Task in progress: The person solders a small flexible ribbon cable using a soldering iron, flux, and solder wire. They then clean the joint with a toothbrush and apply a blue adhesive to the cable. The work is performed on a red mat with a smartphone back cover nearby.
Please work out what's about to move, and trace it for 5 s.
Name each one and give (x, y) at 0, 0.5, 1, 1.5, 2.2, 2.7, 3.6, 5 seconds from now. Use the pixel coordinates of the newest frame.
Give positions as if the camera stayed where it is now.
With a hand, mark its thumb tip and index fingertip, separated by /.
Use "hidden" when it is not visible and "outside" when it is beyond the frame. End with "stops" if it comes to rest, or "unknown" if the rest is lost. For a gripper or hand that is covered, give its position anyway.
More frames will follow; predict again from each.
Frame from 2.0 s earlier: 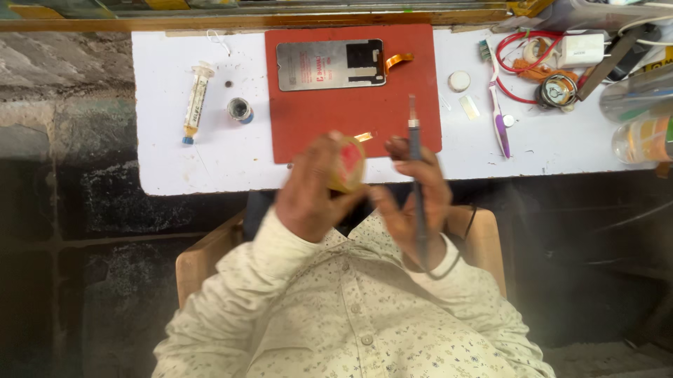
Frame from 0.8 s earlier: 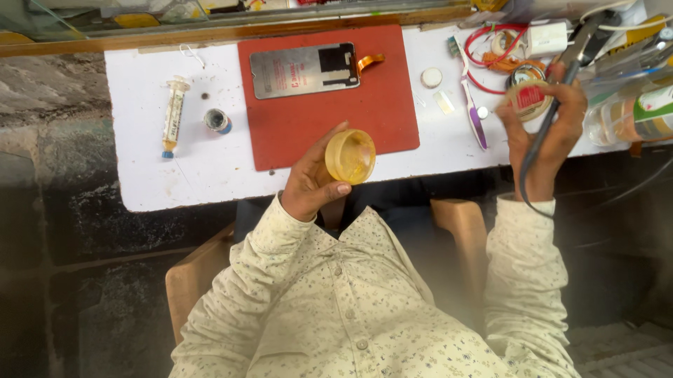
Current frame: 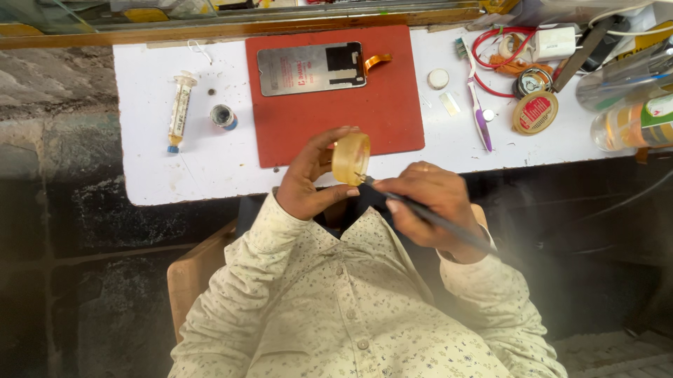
grey soldering iron: (421, 210) (447, 153) (439, 148) (428, 177) (419, 186) stops
yellow flux jar: (351, 159) (137, 83) (156, 87) (162, 88) stops
left hand: (357, 196)/(346, 133) (172, 82)/(105, 66) (185, 84)/(115, 48) (238, 134)/(218, 121) (350, 170)/(345, 145) stops
right hand: (396, 199)/(386, 179) (472, 148)/(443, 145) (462, 137)/(433, 135) (401, 164)/(406, 152) (389, 170)/(395, 160) (389, 172)/(392, 161) (387, 171)/(390, 158) (387, 168)/(390, 156)

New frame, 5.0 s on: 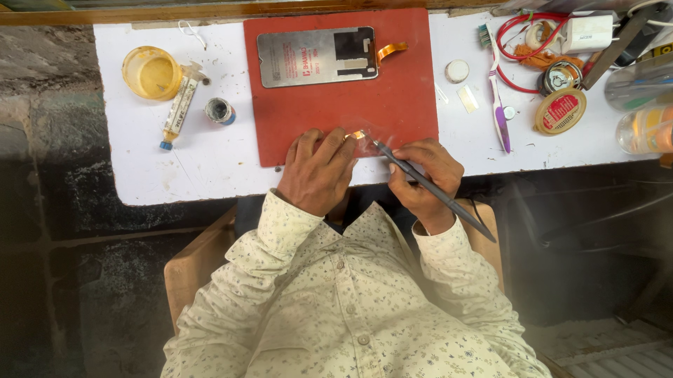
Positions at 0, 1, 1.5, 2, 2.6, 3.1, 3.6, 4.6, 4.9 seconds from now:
grey soldering iron: (428, 184) (428, 183) (429, 186) (414, 190) stops

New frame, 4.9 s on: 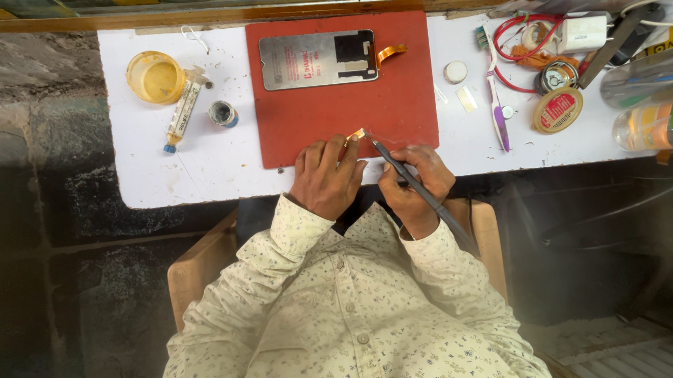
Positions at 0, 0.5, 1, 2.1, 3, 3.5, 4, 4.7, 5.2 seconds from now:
grey soldering iron: (415, 187) (416, 187) (415, 187) (416, 187) (417, 186) (417, 186) (417, 189) (477, 134) (409, 85)
left hand: (362, 165)/(352, 140) (362, 165)/(351, 141) (361, 165)/(351, 140) (362, 164)/(351, 140) (362, 163)/(350, 140) (362, 164)/(351, 140) (361, 164)/(351, 141) (329, 126)/(322, 127) (299, 68)/(246, 16)
right hand: (393, 164)/(397, 155) (395, 164)/(399, 155) (392, 166)/(397, 155) (394, 166)/(397, 156) (390, 162)/(394, 152) (391, 163)/(396, 152) (392, 165)/(397, 156) (457, 112)/(460, 96) (394, 62)/(395, 52)

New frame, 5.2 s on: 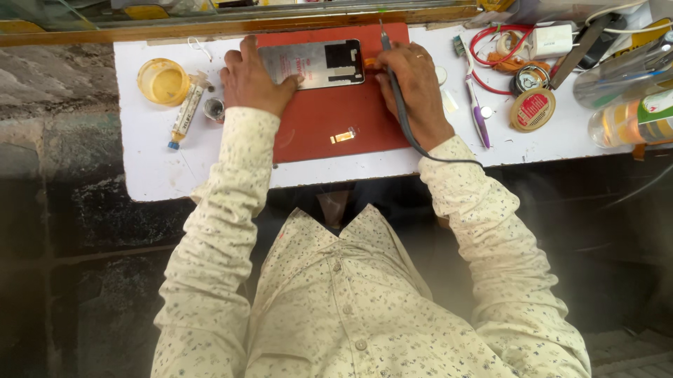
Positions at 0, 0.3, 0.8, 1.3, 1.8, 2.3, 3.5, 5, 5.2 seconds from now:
grey soldering iron: (396, 92) (406, 106) (420, 116) (438, 132) (443, 159) (446, 168) (402, 172) (314, 189) (260, 178)
phone display panel with orange flex: (309, 65) (310, 65) (309, 73) (274, 124) (269, 123) (266, 128) (264, 131) (263, 124) (263, 124)
left hand: (296, 81)/(247, 34) (319, 93)/(284, 29) (316, 103)/(289, 39) (267, 116)/(265, 95) (301, 127)/(304, 99) (345, 143)/(341, 111) (351, 148)/(351, 120) (296, 170)/(315, 175) (252, 171)/(273, 174)
right hand: (383, 72)/(382, 63) (391, 83)/(391, 79) (401, 89)/(405, 87) (415, 103)/(421, 98) (418, 135)/(428, 131) (419, 148)/(430, 145) (374, 146)/(381, 137) (320, 236)/(324, 194) (333, 274)/(329, 262)

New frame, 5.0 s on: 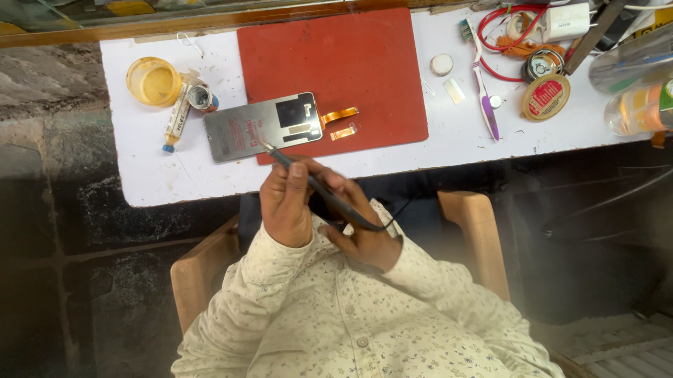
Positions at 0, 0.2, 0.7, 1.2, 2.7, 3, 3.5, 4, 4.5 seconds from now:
grey soldering iron: (316, 186) (259, 177) (240, 189) (238, 194) (317, 183) (341, 152) stops
flux paste syringe: (180, 111) (180, 111) (180, 111) hidden (398, 157) (429, 118) (432, 113) stops
left hand: (297, 168)/(316, 171) (251, 170)/(273, 173) (250, 177)/(257, 186) (251, 183)/(254, 190) (338, 171)/(342, 154) (362, 150)/(351, 114) (368, 153)/(370, 131) (367, 150)/(351, 114) (368, 151)/(352, 115)
right hand: (324, 233)/(327, 189) (339, 271)/(333, 258) (208, 75)/(206, 67) (164, 120)/(169, 118) (422, 162)/(424, 150) (466, 108)/(462, 111) (466, 101)/(459, 106) (461, 101)/(457, 107) (460, 100)/(457, 104)

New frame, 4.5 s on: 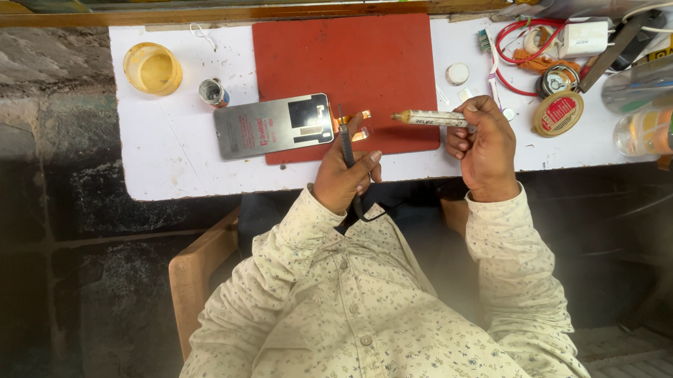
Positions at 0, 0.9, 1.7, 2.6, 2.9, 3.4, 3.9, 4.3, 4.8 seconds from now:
grey soldering iron: (347, 153) (353, 152) (354, 150) (334, 159) (331, 161) (336, 175) (311, 180) (333, 178) (346, 158)
flux paste syringe: (436, 119) (407, 108) (468, 70) (475, 71) (475, 71) (475, 71) (475, 71) (473, 61) (389, 145)
small blue syringe cap: hidden hidden hidden hidden (361, 147) (415, 129) (477, 109) (490, 72) (404, 161)
left hand: (375, 155)/(360, 117) (379, 154)/(361, 118) (380, 150)/(363, 115) (357, 143)/(375, 143) (355, 150)/(370, 131) (359, 167)/(362, 137) (340, 168)/(352, 166) (371, 173)/(373, 160) (392, 153)/(387, 124)
right hand: (471, 109)/(466, 113) (429, 91)/(435, 94) (497, 50)/(506, 53) (452, 115)/(459, 104) (406, 143)/(410, 130) (368, 163)/(369, 145) (462, 113)/(473, 94) (484, 74)/(490, 65) (399, 171)/(402, 154)

